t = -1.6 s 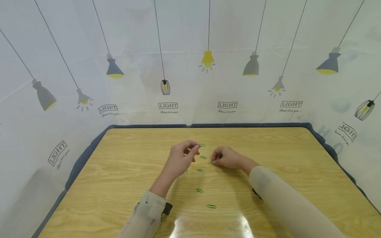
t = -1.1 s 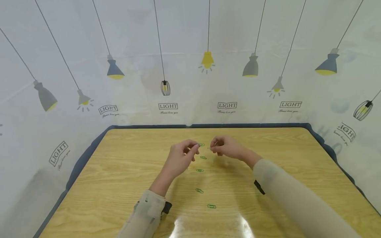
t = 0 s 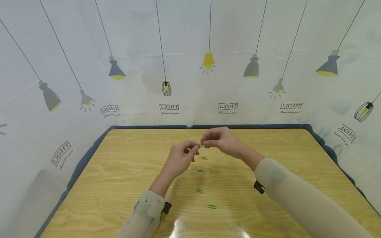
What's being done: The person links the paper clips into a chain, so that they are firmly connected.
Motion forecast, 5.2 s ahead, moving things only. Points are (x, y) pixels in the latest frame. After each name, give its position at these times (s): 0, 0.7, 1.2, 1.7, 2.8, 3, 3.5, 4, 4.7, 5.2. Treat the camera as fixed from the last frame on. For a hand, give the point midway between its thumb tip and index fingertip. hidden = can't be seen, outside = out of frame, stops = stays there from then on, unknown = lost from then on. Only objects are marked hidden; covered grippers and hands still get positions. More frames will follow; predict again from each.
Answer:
green paper clip chain: (200, 146) (200, 146) (192, 166) (190, 167) (189, 166) (187, 167) (193, 140) (192, 141) (192, 143) (190, 143)
left hand: (200, 146) (199, 148) (204, 143) (201, 143) (197, 143) (198, 142) (193, 142) (193, 143) (192, 143) (190, 144)
right hand: (202, 142) (207, 141) (204, 139) (203, 140) (200, 140) (200, 141) (203, 143) (203, 155) stops

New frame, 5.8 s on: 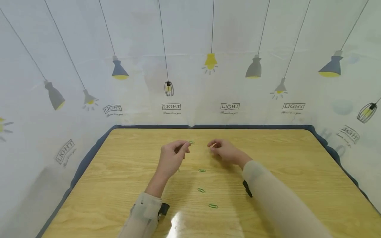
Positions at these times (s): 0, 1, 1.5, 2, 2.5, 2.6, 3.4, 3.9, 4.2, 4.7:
green paper clip chain: (190, 143) (192, 143) (191, 142) (191, 141) (187, 167) (185, 167) (180, 171) stops
green paper clip: (210, 147) (200, 132) (193, 140) (196, 141) (196, 137) (195, 137) hidden hidden hidden hidden
right hand: (209, 147) (201, 133) (195, 139) (198, 140) (199, 135) (198, 135) (200, 139) (200, 150) (200, 161) (200, 167)

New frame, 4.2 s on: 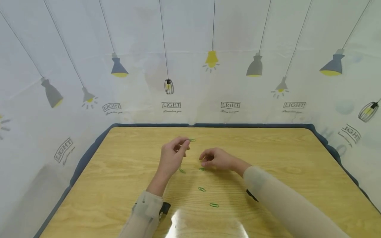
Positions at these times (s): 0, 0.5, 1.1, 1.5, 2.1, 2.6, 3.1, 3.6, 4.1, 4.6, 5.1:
green paper clip: (202, 169) (201, 170) (200, 170) (200, 170) (204, 156) (201, 131) (198, 130) (196, 136) (200, 135) (195, 136) (194, 137)
right hand: (200, 160) (200, 166) (201, 167) (202, 167) (204, 153) (201, 131) (199, 130) (197, 133) (202, 133) (197, 133) (197, 136)

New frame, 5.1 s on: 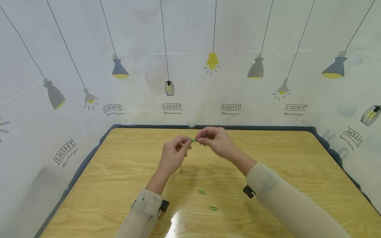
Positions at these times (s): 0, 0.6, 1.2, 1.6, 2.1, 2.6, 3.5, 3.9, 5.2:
green paper clip: (202, 192) (202, 192) (202, 192) (202, 192) (202, 192) (202, 192) (202, 192) (201, 192) (204, 155)
right hand: (197, 138) (199, 139) (197, 138) (197, 139) (200, 144) (201, 163) (200, 187) (202, 188) (204, 153)

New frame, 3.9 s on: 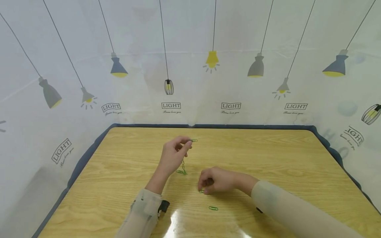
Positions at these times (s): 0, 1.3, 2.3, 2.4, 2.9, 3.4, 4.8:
green paper clip: (201, 192) (203, 154) (196, 139) stops
right hand: (202, 188) (204, 153) (198, 137) (197, 138) stops

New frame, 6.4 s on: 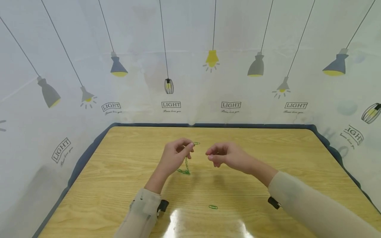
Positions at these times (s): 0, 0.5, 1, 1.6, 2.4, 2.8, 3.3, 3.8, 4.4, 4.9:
green paper clip chain: (187, 165) (186, 166) (185, 165) (186, 166) (187, 166) (187, 166) (186, 165) (200, 145) stops
green paper clip: (213, 207) (213, 207) (212, 210) (204, 143) (200, 144) (201, 141) (204, 137) hidden hidden hidden
right hand: (207, 155) (213, 195) (213, 205) (206, 144) (202, 142) (205, 139) (206, 134) (214, 126) (213, 126) (220, 123)

